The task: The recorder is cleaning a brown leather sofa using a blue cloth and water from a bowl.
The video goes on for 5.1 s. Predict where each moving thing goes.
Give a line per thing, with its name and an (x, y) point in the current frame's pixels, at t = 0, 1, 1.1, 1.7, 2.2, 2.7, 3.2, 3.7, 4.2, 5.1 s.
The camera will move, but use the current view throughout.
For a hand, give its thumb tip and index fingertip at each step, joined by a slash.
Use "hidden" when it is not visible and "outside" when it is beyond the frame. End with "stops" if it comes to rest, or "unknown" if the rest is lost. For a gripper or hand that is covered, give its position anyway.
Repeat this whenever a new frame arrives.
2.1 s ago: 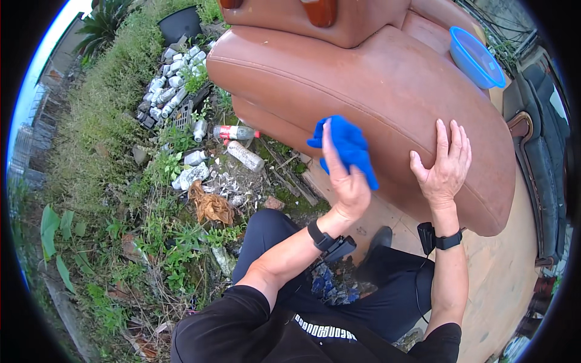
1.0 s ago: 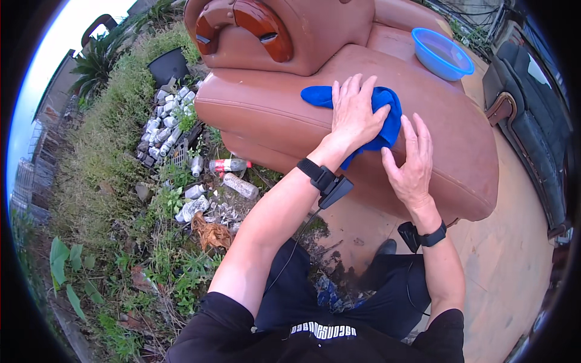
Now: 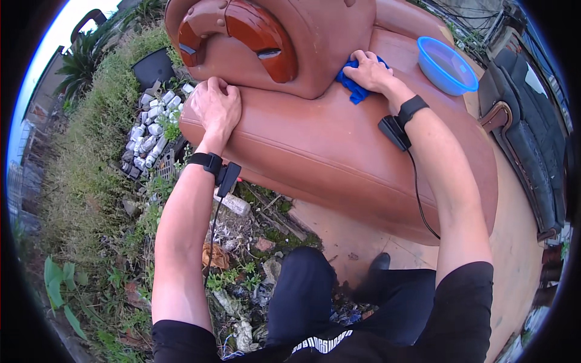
blue cloth: (356, 78) (358, 82) (352, 87) (362, 93) (356, 153) (407, 97) (374, 154) (391, 138) (377, 136) (404, 165)
right hand: (345, 70)/(353, 57) (353, 71)/(363, 57) (346, 79)/(353, 68) (358, 82)/(366, 71) (352, 166)/(355, 137) (403, 84)/(408, 75) (370, 159)/(373, 132) (388, 132)/(394, 112) (361, 157)/(372, 133) (389, 184)/(400, 164)

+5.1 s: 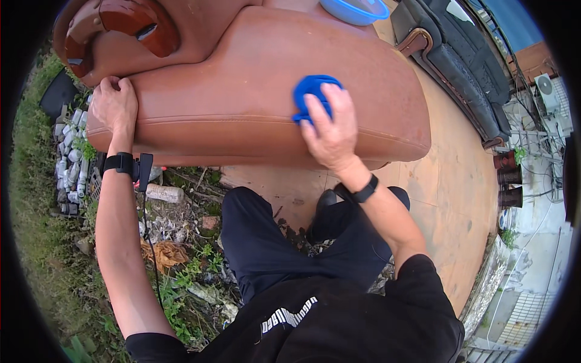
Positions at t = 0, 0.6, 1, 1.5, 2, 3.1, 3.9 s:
blue cloth: (314, 97) (324, 118) (236, 111) (306, 123) (210, 118) (162, 117) (314, 111)
right hand: (305, 121)/(309, 97) (322, 143)/(316, 127) (243, 137)/(223, 123) (311, 145)/(297, 131) (224, 140)/(204, 132) (181, 141)/(164, 135) (300, 136)/(310, 121)

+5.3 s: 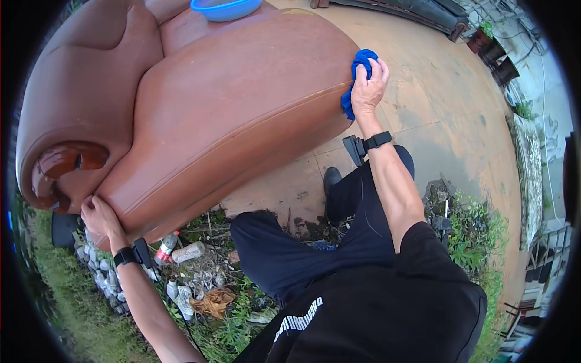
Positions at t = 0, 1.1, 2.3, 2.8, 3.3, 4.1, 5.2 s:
blue cloth: (360, 80) (289, 105) (262, 118) (334, 82) (303, 81) (290, 83) (284, 106)
left hand: (92, 198)/(89, 199) (92, 198)/(90, 199) (98, 192)/(95, 196) (96, 194)/(94, 197) (92, 193)/(92, 196) (91, 141)/(83, 165) (128, 160)/(126, 161)
right hand: (357, 67)/(365, 61) (280, 124)/(283, 107) (270, 126)/(260, 112) (329, 84)/(333, 70) (297, 76)/(296, 61) (287, 88)/(286, 72) (283, 115)/(279, 98)

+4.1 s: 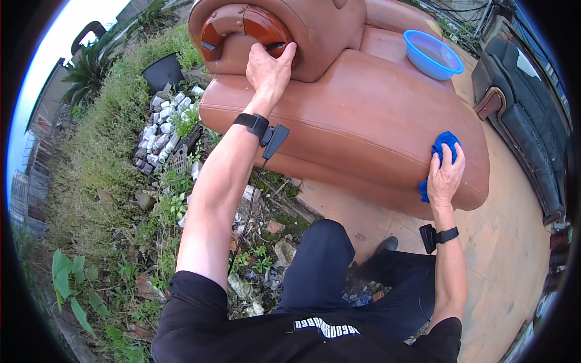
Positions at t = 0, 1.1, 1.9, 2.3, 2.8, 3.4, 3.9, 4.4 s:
blue cloth: (441, 154) (427, 164) (458, 177) (460, 186) (460, 179) (458, 182) stops
left hand: (294, 47)/(266, 52) (304, 87)/(301, 87) (306, 91)/(305, 86) (463, 187)/(471, 154) (461, 186)/(460, 155) (460, 182)/(452, 154) (456, 177)/(458, 154) (461, 171)/(460, 152)
right hand: (437, 155)/(445, 145) (421, 170)/(429, 156) (455, 183)/(461, 169) (453, 192)/(464, 163) (484, 136)/(479, 114) unknown

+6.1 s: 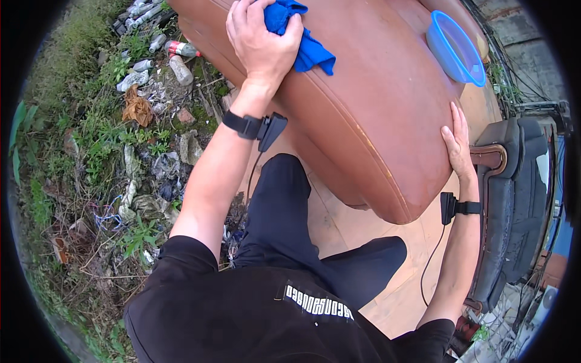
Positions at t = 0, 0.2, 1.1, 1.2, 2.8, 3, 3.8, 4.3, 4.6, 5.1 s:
blue cloth: (296, 34) (327, 61) (357, 107) (355, 104) (399, 205) (401, 208) (341, 126) (384, 212) (378, 200) (335, 145)
left hand: (297, 17)/(275, 1) (336, 58)/(321, 36) (357, 102)/(357, 78) (356, 102)/(356, 78) (402, 209)/(396, 208) (406, 212)/(399, 212) (341, 121)/(307, 110) (396, 216)/(378, 203) (387, 203)/(366, 190) (338, 144)/(308, 131)
right hand: (444, 128)/(455, 103) (450, 132)/(462, 109) (446, 98)/(450, 85) (446, 99)/(449, 84) (448, 91)/(440, 71) (452, 91)/(444, 71) (410, 126)/(417, 82) (418, 122)/(423, 84) (416, 122)/(422, 82) (380, 110)/(379, 59)

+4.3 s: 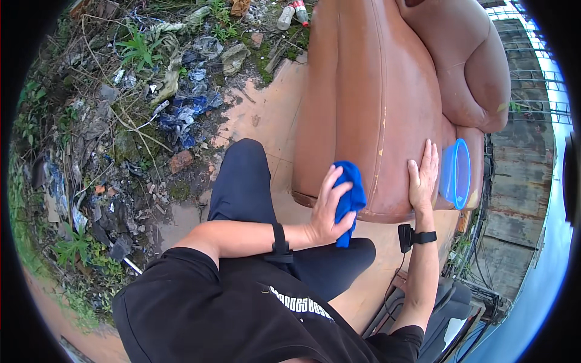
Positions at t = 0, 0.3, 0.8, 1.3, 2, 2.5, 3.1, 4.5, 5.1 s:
blue cloth: (349, 195) (351, 181) (351, 122) (332, 177) (332, 56) (334, 99) (333, 100) (329, 161) (330, 149)
left hand: (353, 209)/(352, 181) (354, 192)/(351, 163) (355, 120)/(344, 99) (338, 175)/(328, 153) (319, 45)/(315, 43) (336, 91)/(332, 85) (335, 97)/(333, 91) (332, 166)/(329, 150) (332, 137)/(326, 129)
right hand: (411, 161)/(430, 141) (410, 158)/(431, 139) (396, 127)/(418, 103) (397, 125)/(417, 100) (387, 121)/(407, 92) (398, 131)/(419, 103) stops

